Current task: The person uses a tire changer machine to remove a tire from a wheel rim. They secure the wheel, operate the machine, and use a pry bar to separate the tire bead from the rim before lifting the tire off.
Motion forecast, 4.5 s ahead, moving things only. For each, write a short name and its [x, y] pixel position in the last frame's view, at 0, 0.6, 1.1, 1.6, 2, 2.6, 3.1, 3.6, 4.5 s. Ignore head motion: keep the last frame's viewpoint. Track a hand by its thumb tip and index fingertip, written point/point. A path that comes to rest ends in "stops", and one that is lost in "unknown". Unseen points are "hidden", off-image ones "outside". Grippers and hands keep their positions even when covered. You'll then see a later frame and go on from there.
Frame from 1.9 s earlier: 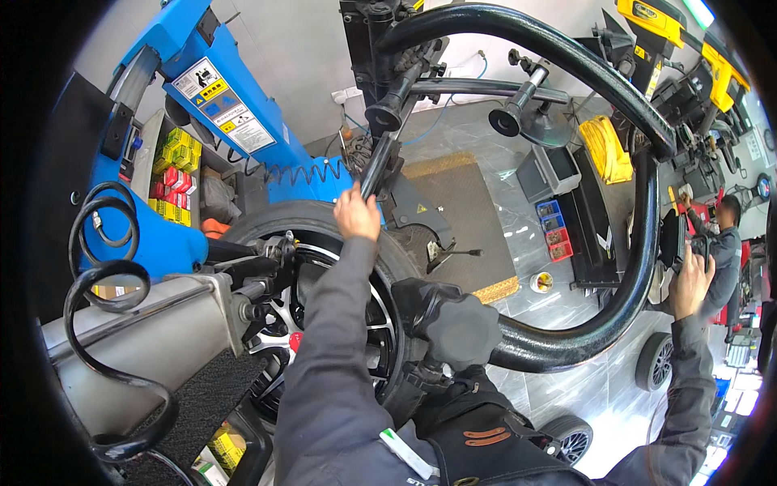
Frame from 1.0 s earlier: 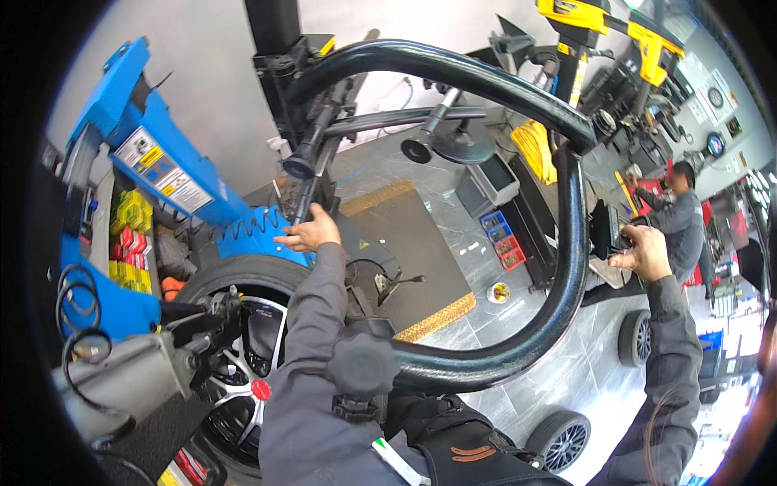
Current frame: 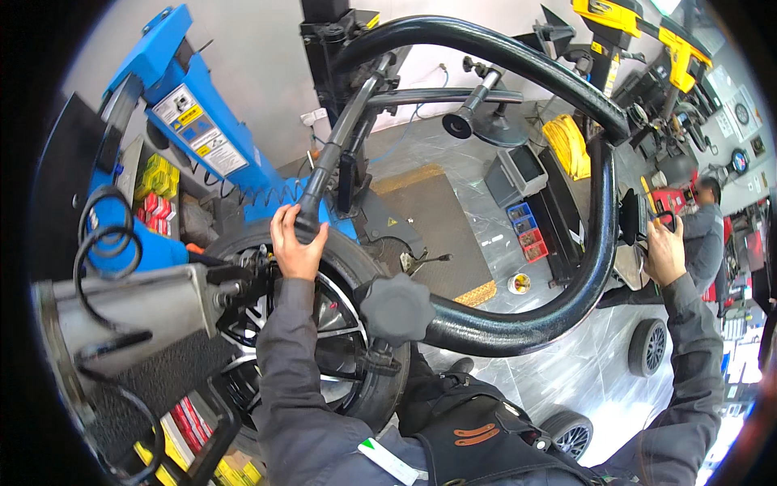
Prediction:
curved black helper arm with knob and handle: [592, 279] [584, 249] [572, 235] [575, 255] [570, 324] [521, 400] [448, 428] [378, 447] [313, 435]
black press roller rod with flared end: [330, 156] [336, 194] stops
left hand: [322, 228]/[297, 208] [360, 280]/[354, 264] [421, 288]/[393, 277] [429, 308]/[408, 300] [423, 380]/[411, 374] [363, 442]/[351, 433] [346, 439]/[323, 437] [355, 435]/[331, 440] [287, 439]/[280, 444]
right hand: [652, 250]/[651, 237] [635, 238]/[635, 226] [617, 212]/[617, 205] [618, 228]/[619, 206] [640, 232]/[645, 212] [609, 346]/[601, 341] [540, 431]/[504, 419] [451, 469]/[437, 467] [341, 474]/[346, 481]

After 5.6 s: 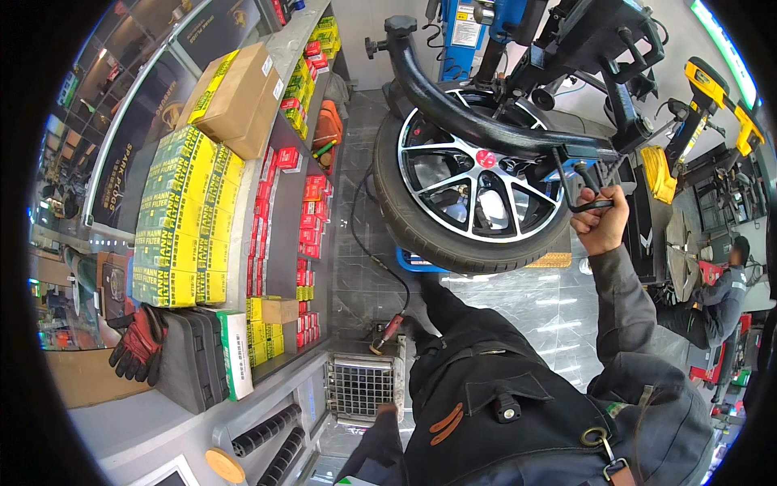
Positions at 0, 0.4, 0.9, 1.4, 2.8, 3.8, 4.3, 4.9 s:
wheel with silver and black spokes and red cap: [481, 173] [481, 173] [481, 173] [481, 173] [479, 165] [490, 163] [484, 154] [534, 219]
curved black helper arm with knob and handle: [516, 140] [517, 128] [617, 216] [704, 210] [673, 113] [657, 76] stops
left hand: [395, 402]/[393, 403] [365, 381]/[370, 385] [370, 368]/[370, 370] [368, 322]/[365, 325] [431, 182]/[418, 196] [433, 157]/[408, 159] [425, 151]/[401, 148] [445, 194]/[460, 179]
right hand: [603, 184]/[590, 194] [607, 176]/[596, 182] [705, 228]/[695, 236] [674, 234]/[671, 224] [629, 131]/[634, 135] [498, 185]/[509, 199] [493, 175]/[503, 185] [546, 266]/[554, 264]

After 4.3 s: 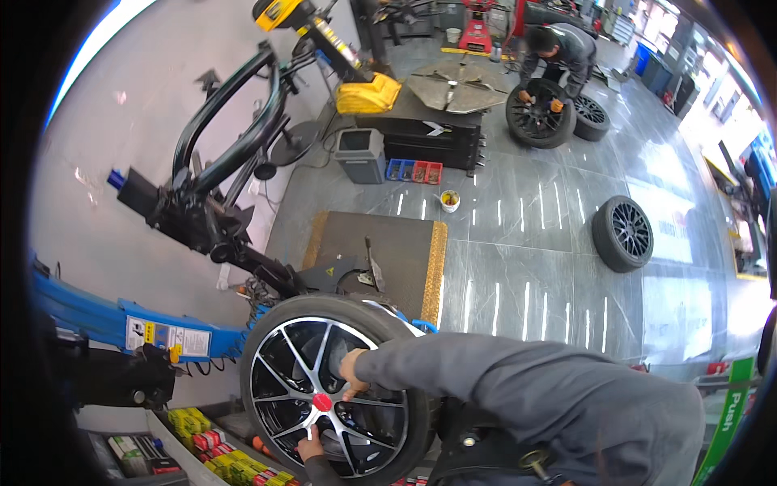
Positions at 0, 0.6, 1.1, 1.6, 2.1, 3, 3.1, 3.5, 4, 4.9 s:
wheel with silver and black spokes and red cap: [325, 397] [392, 371] [534, 305] [573, 278] [581, 257] [604, 165] [609, 160] [622, 134] [638, 120] [642, 106]
left hand: [319, 427]/[314, 441] [361, 422]/[348, 407] [533, 301]/[522, 297] [564, 306]/[549, 293] [578, 282]/[561, 276] [597, 175]/[587, 169] [609, 163]/[598, 155] [610, 139]/[600, 135] [626, 128]/[620, 123] [637, 90]/[636, 90]
right hand: [349, 402]/[358, 379] [450, 390]/[450, 361] [542, 319]/[534, 323] [595, 295]/[585, 299] [601, 245]/[598, 256] [617, 175]/[620, 185] [615, 182]/[618, 191] [635, 134]/[641, 147] [643, 125]/[649, 132] [645, 123]/[641, 124]

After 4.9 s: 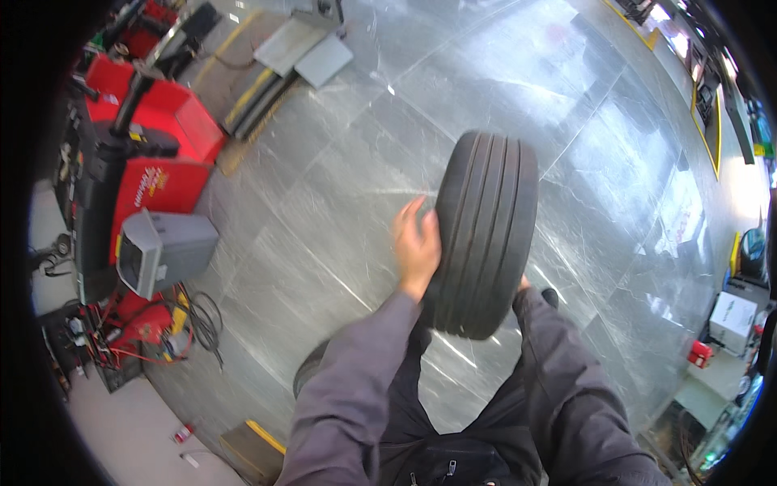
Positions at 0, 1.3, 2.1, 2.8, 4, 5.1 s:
wheel with silver and black spokes and red cap: [481, 233] [440, 228] [434, 238] [434, 238] hidden hidden
left hand: [425, 228]/[414, 213] [411, 383]/[388, 385] [459, 383]/[452, 382] [602, 434]/[604, 427] outside outside
right hand: [511, 256]/[498, 258] [428, 260]/[426, 266] [427, 285]/[430, 284] [488, 355]/[494, 335] unknown

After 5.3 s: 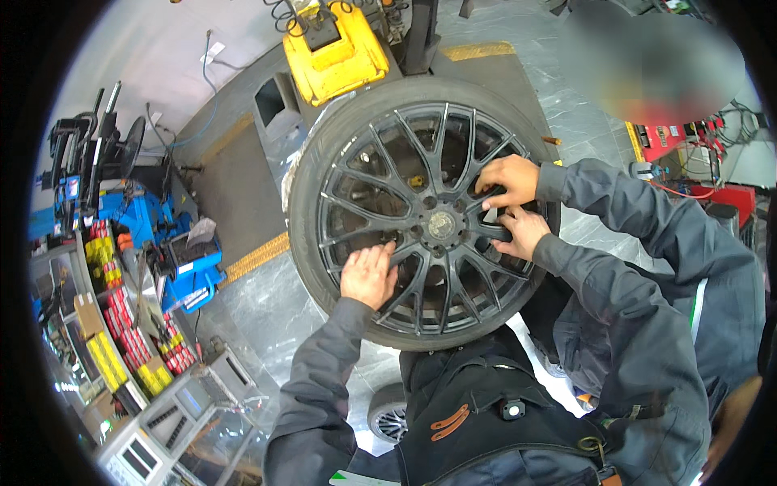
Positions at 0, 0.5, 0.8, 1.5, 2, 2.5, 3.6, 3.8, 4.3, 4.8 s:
dark grey multi-spoke wheel with tire: [435, 219] [437, 225] [407, 219] [402, 215] [398, 216] [399, 214] [406, 201] [403, 200] stops
left hand: [395, 269]/[393, 242] [381, 267]/[378, 244] [345, 253]/[342, 236] [336, 247]/[334, 231] [335, 242]/[332, 224] [335, 234]/[334, 218] [338, 222]/[333, 210] [334, 221]/[330, 211] [325, 223]/[327, 208] [329, 220]/[331, 212]
right hand: [496, 244]/[503, 225] [489, 241]/[501, 222] [475, 237]/[489, 218] [456, 234]/[475, 214] [439, 216]/[478, 216] [442, 210]/[480, 218] [448, 189]/[483, 203] [447, 186]/[482, 205] [453, 224]/[477, 206] [459, 225]/[483, 211]

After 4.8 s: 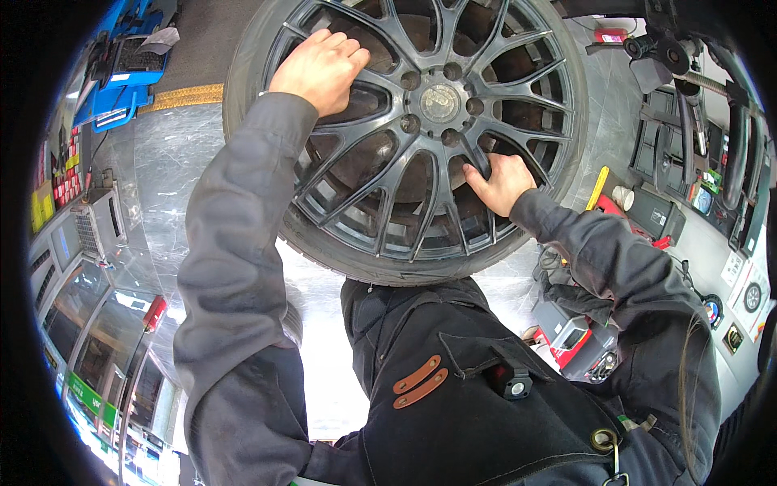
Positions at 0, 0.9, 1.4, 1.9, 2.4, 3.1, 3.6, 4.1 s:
dark grey multi-spoke wheel with tire: [431, 107] [428, 110] [367, 72] [419, 89] [424, 92] [412, 70] stops
black telescopic bead roller rod: hidden hidden hidden hidden hidden [660, 14] [630, 15] [622, 11]
left hand: [340, 72]/[351, 64] [335, 80]/[349, 68] [303, 62]/[325, 27] [458, 116]/[424, 73] [427, 115]/[416, 90] [407, 240]/[394, 230] [610, 26]/outside [601, 19]/outside
right hand: [466, 171]/[490, 175] [459, 174]/[483, 180] [458, 266]/[470, 252] [423, 287]/[418, 294] [447, 293]/[447, 292] [626, 194]/[627, 195] [731, 192]/[740, 199] [730, 195]/[734, 202]

